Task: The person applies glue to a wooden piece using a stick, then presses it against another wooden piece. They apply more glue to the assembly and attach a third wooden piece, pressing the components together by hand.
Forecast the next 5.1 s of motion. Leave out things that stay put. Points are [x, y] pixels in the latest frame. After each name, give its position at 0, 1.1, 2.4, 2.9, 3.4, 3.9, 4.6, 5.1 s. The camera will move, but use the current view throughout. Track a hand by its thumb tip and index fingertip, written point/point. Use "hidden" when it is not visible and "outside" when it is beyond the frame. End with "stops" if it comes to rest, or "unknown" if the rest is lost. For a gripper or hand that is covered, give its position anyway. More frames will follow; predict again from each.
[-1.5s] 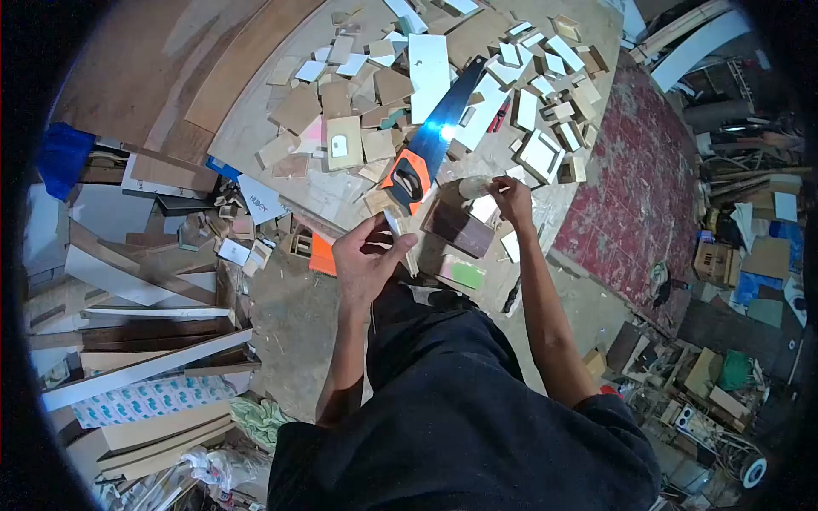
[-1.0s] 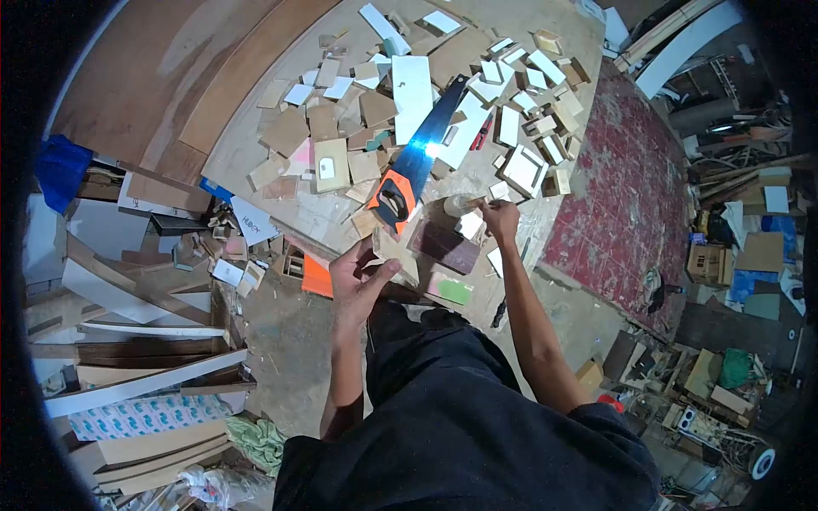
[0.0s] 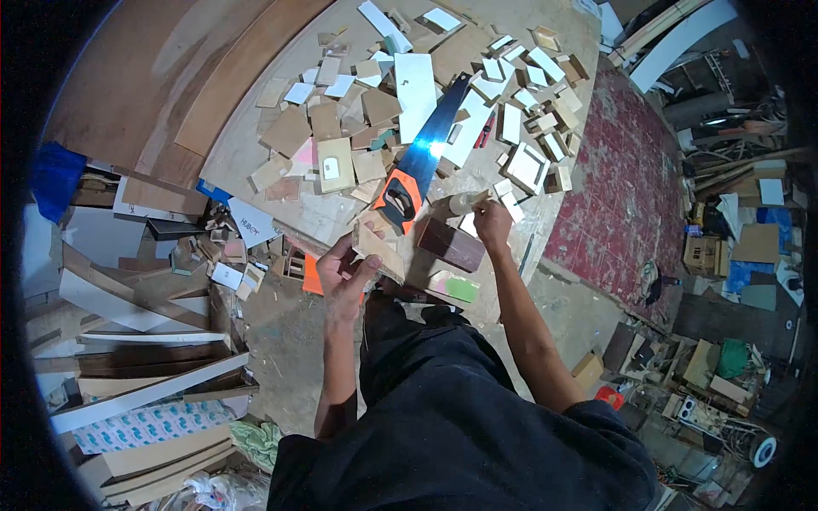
rectangular plywood piece: [380, 253] [476, 276] [515, 292] [497, 275] [459, 256] [420, 264] [436, 261] [440, 263]
flat glue-coated wooden stick: [476, 199] [533, 254] [554, 267] [537, 253] [532, 223] [484, 201] [483, 198] [476, 199]
left hand: [380, 258]/[367, 227] [463, 275]/[470, 244] [509, 298]/[508, 252] [489, 284]/[497, 235] [449, 257]/[447, 226] [406, 266]/[396, 242] [428, 262]/[418, 234] [432, 264]/[424, 237]
right hand: [478, 206]/[479, 203] [566, 268]/[566, 258] [594, 267]/[589, 270] [577, 245]/[571, 265] [567, 223]/[563, 241] [492, 205]/[498, 210] [482, 199]/[486, 191] [481, 198]/[484, 193]

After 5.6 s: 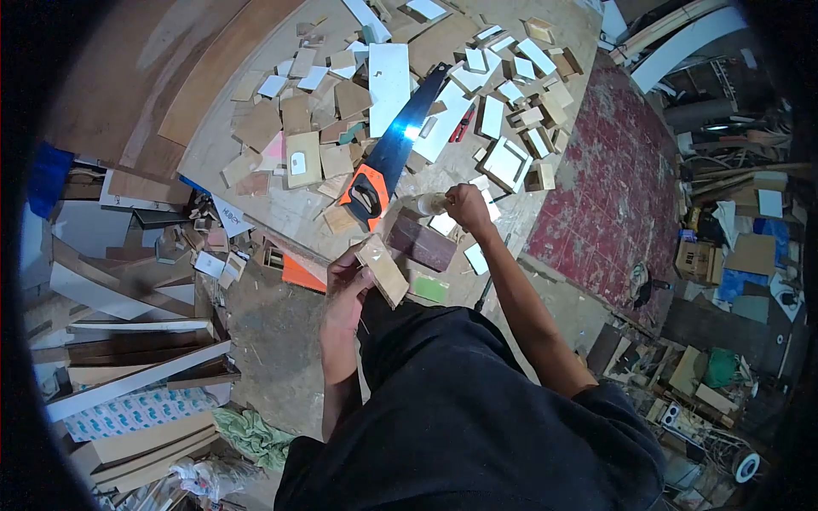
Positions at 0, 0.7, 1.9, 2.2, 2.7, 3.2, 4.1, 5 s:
rectangular plywood piece: [382, 270] [462, 283] [507, 329] [505, 330] [505, 338] [499, 342] [459, 342] [474, 333]
flat glue-coated wooden stick: [441, 201] [528, 263] [544, 306] [546, 311] [533, 320] [522, 331] [499, 325] [518, 306]
left hand: [370, 271]/[368, 242] [454, 270]/[454, 243] [502, 314]/[507, 283] [499, 321]/[504, 287] [495, 334]/[505, 298] [488, 339]/[500, 306] [441, 338]/[461, 308] [482, 345]/[467, 295]
right hand: [447, 203]/[449, 199] [568, 266]/[560, 257] [570, 320]/[584, 315] [573, 323]/[586, 317] [569, 319]/[567, 305] [562, 323]/[554, 314] [545, 318]/[535, 308] [564, 310]/[562, 299]

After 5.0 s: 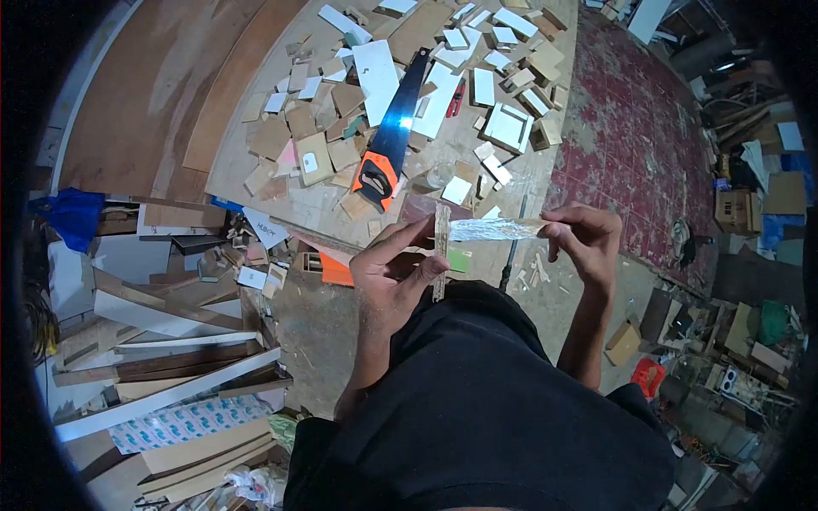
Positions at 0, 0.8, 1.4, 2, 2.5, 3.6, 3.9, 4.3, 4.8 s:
rectangular plywood piece: [441, 252] [449, 243] [457, 250] [466, 252] [460, 247] [454, 241] [465, 246] [457, 247] [440, 252]
flat glue-coated wooden stick: [498, 230] [516, 229] [519, 230] [500, 216] [509, 214] [517, 214] [529, 219] [528, 231] [519, 252]
left hand: [448, 260]/[431, 216] [435, 238]/[440, 213] [429, 232]/[451, 215] [442, 239]/[463, 213] [434, 234]/[461, 212] [429, 229]/[450, 202] [459, 245]/[452, 203] [467, 257]/[441, 201] [427, 248]/[428, 204]
right hand: [550, 227]/[546, 216] [566, 224]/[562, 213] [559, 218]/[549, 210] [548, 208]/[539, 201] [552, 204]/[542, 199] [556, 210]/[549, 198] [579, 221]/[581, 201] [588, 242]/[601, 220] [578, 261]/[592, 240]

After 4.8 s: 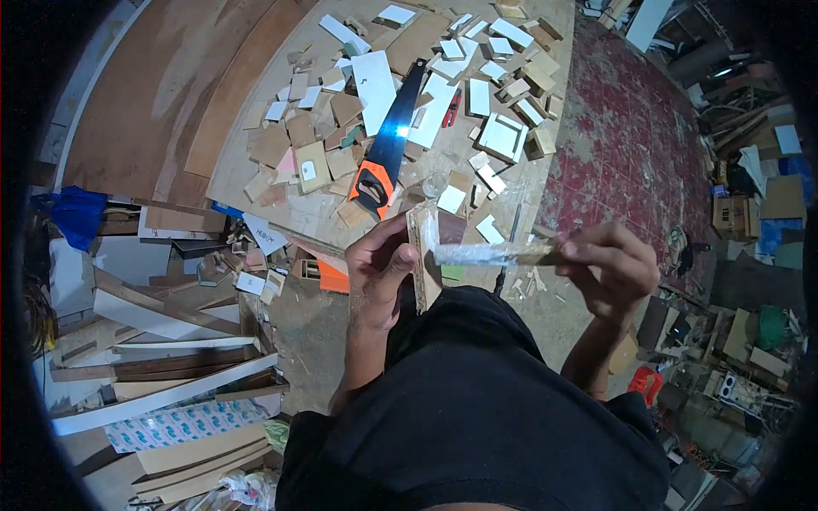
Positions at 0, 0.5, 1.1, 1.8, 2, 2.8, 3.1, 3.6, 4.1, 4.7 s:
rectangular plywood piece: [424, 255] [411, 249] [384, 249] [411, 251] [416, 267] [386, 239] [358, 231] [325, 212] [314, 248] [413, 235]
flat glue-coated wooden stick: [498, 255] [482, 259] [454, 256] [495, 259] [492, 240] [447, 226] [429, 215] [432, 204] [441, 174] [434, 177]
left hand: [412, 251]/[414, 211] [395, 237]/[399, 211] [418, 272]/[373, 227] [426, 298]/[379, 233] [441, 307]/[394, 243] [414, 269]/[359, 230] [385, 260]/[332, 222] [335, 232]/[307, 208] [315, 259]/[303, 243] [419, 246]/[413, 225]
right hand: [558, 264]/[569, 243] [535, 272]/[545, 253] [497, 309]/[505, 309] [558, 265]/[554, 253] [546, 252]/[540, 241] [490, 269]/[503, 260] [468, 252]/[481, 242] [465, 239]/[472, 230] [449, 179]/[458, 175] [436, 177]/[443, 175]

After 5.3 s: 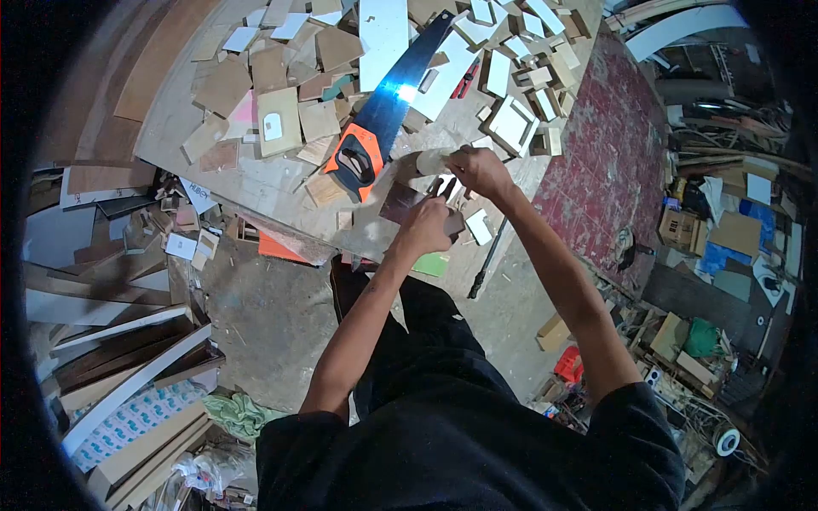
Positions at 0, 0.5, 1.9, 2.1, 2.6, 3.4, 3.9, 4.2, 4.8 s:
rectangular plywood piece: [451, 220] [449, 214] [449, 249] [486, 276] [593, 369] [636, 396] [639, 380] [606, 358] [606, 356]
flat glue-coated wooden stick: [445, 161] [449, 159] [517, 198] [565, 243] [607, 335] [648, 366] [631, 361] [640, 337] [625, 348]
left hand: [445, 235]/[442, 222] [442, 228]/[438, 216] [449, 255]/[448, 226] [476, 279]/[478, 249] [600, 387]/[587, 308] [644, 402]/[639, 367] [653, 386]/[646, 340] [613, 367]/[599, 325] [601, 360]/[597, 343]
right hand: [451, 166]/[455, 163] [457, 168]/[457, 163] [557, 204]/[549, 204] [601, 258]/[597, 247] [626, 346]/[638, 340] [662, 361]/[674, 360] [648, 352]/[658, 349] [653, 339]/[662, 333] [643, 340]/[651, 337]

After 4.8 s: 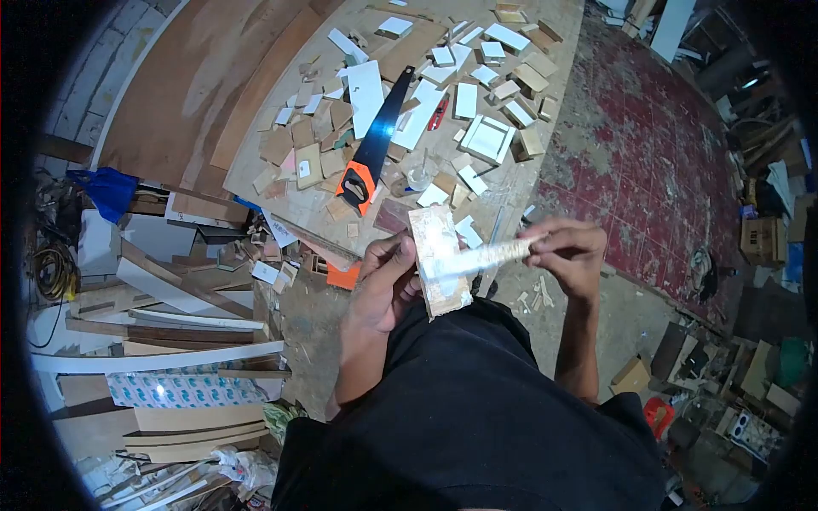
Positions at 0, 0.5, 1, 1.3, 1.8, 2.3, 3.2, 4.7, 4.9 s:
rectangular plywood piece: [440, 261] [433, 261] [424, 264] [409, 265] [392, 251] [346, 243] [340, 243] [222, 201] [211, 203]
flat glue-coated wooden stick: [481, 258] [477, 247] [466, 232] [451, 219] [441, 234] [419, 250] [420, 254] [312, 182] [304, 180]
left hand: [399, 246]/[415, 240] [395, 237]/[423, 238] [388, 243]/[411, 243] [378, 246]/[405, 241] [356, 243]/[384, 223] [314, 270]/[336, 202] [296, 242]/[333, 208] [211, 228]/[211, 196] [203, 224]/[201, 202]
right hand: [530, 258]/[534, 248] [525, 245]/[529, 235] [510, 227]/[515, 220] [499, 228]/[506, 218] [488, 244]/[493, 231] [466, 234]/[470, 221] [464, 230]/[464, 223] [335, 180]/[333, 167] [330, 176]/[328, 162]

